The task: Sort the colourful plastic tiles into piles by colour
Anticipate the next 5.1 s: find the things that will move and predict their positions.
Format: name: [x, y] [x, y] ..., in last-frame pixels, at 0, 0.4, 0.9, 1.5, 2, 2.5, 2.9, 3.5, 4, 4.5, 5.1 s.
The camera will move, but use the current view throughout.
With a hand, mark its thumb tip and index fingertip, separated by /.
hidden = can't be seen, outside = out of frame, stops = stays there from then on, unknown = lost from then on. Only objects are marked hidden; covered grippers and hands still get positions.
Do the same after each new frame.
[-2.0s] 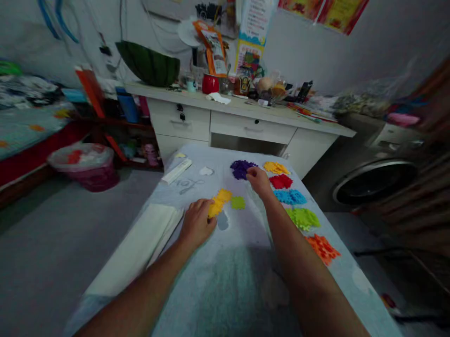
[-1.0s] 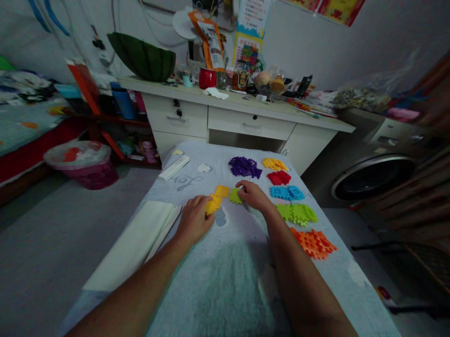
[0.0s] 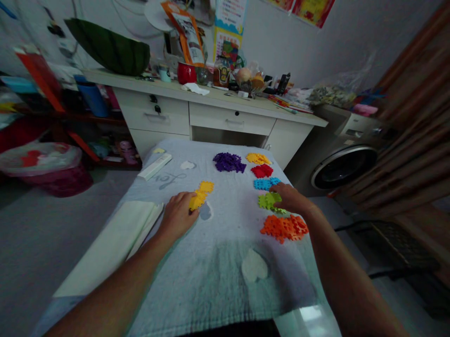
yellow square tile: [206, 187] [206, 187] [205, 187] [213, 187] [217, 192] [233, 180] [257, 154] hidden hidden hidden hidden
right hand: [275, 205]/[269, 192] [273, 203]/[267, 190] [214, 197]/[208, 186] [217, 181]/[216, 187] [221, 198]/[215, 185] [232, 184]/[231, 176] [257, 156]/[259, 152] [259, 156]/[259, 153] [230, 167]/[230, 168] [229, 164]/[227, 167] [212, 202]/[200, 188]

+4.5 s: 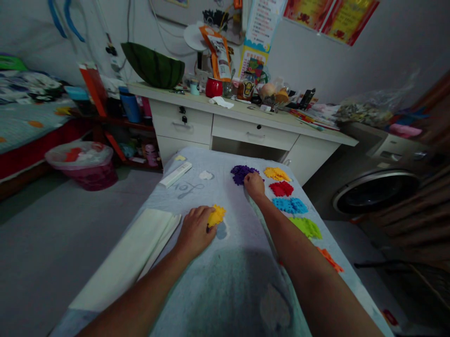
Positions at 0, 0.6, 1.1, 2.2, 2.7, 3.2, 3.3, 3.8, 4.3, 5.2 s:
yellow square tile: [219, 212] [219, 212] [223, 214] [250, 194] [279, 170] [276, 170] [276, 170] hidden hidden hidden
yellow square tile: [214, 218] [214, 218] [214, 218] [214, 218] [214, 218] [214, 218] [214, 218] [217, 217] [221, 214] [254, 192]
right hand: [248, 179]/[245, 181] [229, 219]/[218, 202] [228, 220]/[224, 212] [252, 201]/[249, 190] [281, 174]/[282, 170] [280, 170]/[281, 169] [280, 169]/[280, 167] [246, 201]/[243, 197] [228, 216]/[222, 216] [252, 199]/[252, 189]

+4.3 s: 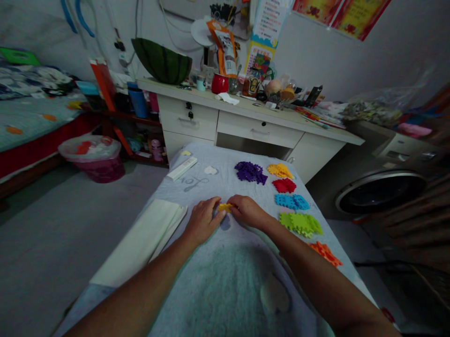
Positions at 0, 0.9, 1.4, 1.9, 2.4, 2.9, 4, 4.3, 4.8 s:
yellow square tile: [225, 206] [257, 187] [283, 167] [280, 167] hidden hidden hidden hidden hidden
bunch of orange tiles: [326, 253] [326, 253] [326, 253] [326, 253] [326, 253] [313, 260] [302, 261] [272, 231] [245, 212]
left hand: [224, 212]/[222, 201] [219, 215]/[221, 203] [220, 216]/[222, 203] [219, 217]/[222, 204] [224, 220]/[224, 208] [237, 240]/[239, 226] [289, 272]/[291, 233] [265, 240]/[265, 210] [233, 198]/[234, 190]
right hand: [232, 209]/[226, 209] [255, 194]/[256, 185] [282, 169]/[286, 166] [283, 167]/[286, 165] unknown

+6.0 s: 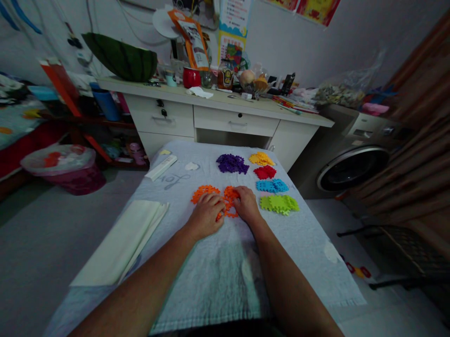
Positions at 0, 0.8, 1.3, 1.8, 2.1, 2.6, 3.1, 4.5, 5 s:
bunch of orange tiles: [218, 198] [212, 198] [218, 199] [217, 198] [215, 196] [203, 193] [203, 193] [215, 193] [215, 190]
bunch of green tiles: [279, 204] [279, 204] [276, 202] [260, 203] [248, 200] [230, 192] [218, 193] [222, 196] [223, 197]
bunch of blue tiles: [271, 186] [271, 186] [271, 186] [271, 186] [271, 186] [271, 186] [271, 186] [266, 185] [260, 184]
left hand: [222, 215]/[226, 213] [231, 226]/[233, 206] [219, 207]/[214, 194] [233, 224]/[234, 205] [239, 232]/[240, 200] [231, 206]/[225, 183] [204, 189]/[203, 179] [216, 200]/[210, 203] [219, 206]/[221, 197]
right hand: [235, 198]/[231, 190] [243, 195]/[238, 189] [291, 191]/[303, 188] [263, 198]/[272, 192] [249, 198]/[257, 191] [227, 188]/[227, 180] [239, 204]/[240, 190] [270, 179]/[284, 175] [255, 189]/[260, 176]

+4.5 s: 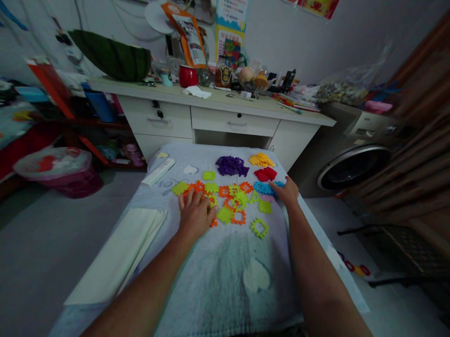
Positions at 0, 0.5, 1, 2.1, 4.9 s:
bunch of orange tiles: [214, 199] [217, 195] [204, 214] stops
bunch of green tiles: [222, 202] [223, 203] [219, 202] [212, 209] [216, 212]
bunch of blue tiles: [267, 188] [261, 188] [239, 196] [234, 197] [221, 193]
bunch of red tiles: [265, 174] [265, 174] [265, 174] [265, 174] [240, 186]
left hand: [215, 207]/[210, 209] [219, 213]/[221, 203] [227, 216]/[222, 194] [208, 198]/[204, 195] [220, 205]/[214, 189]
right hand: [271, 183]/[285, 178] [256, 193]/[261, 180] [234, 190]/[237, 176] [236, 204]/[238, 183] [243, 177]/[250, 169]

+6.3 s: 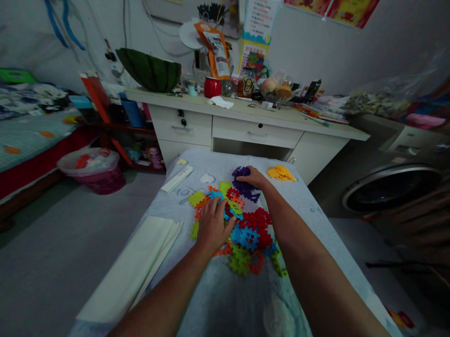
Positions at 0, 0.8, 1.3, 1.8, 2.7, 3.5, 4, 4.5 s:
bunch of green tiles: [238, 257] [238, 257] [238, 257] [238, 257] [235, 254] [230, 248] [230, 248] [233, 255]
bunch of blue tiles: [238, 227] [253, 268] [253, 268] [253, 268] [248, 272] [241, 271] [241, 271] [232, 266]
bunch of red tiles: [255, 224] [255, 224] [255, 224] [253, 226] [251, 227] [245, 219] [251, 236] [249, 219]
bunch of purple tiles: [244, 183] [244, 210] [245, 213] [240, 208] [251, 206] [247, 210] [246, 223] [246, 215]
left hand: [233, 216]/[228, 200] [242, 228]/[228, 196] [238, 226]/[234, 221] [215, 207]/[211, 199] [241, 223]/[236, 201] [231, 217]/[228, 203] [227, 218]/[227, 200] [237, 230]/[236, 211]
right hand: [236, 179]/[244, 169] [255, 211]/[250, 198] [261, 231]/[258, 205] [257, 217]/[253, 208] [258, 197]/[256, 189] [236, 201]/[237, 184] [254, 240]/[244, 221] [249, 265]/[249, 220]

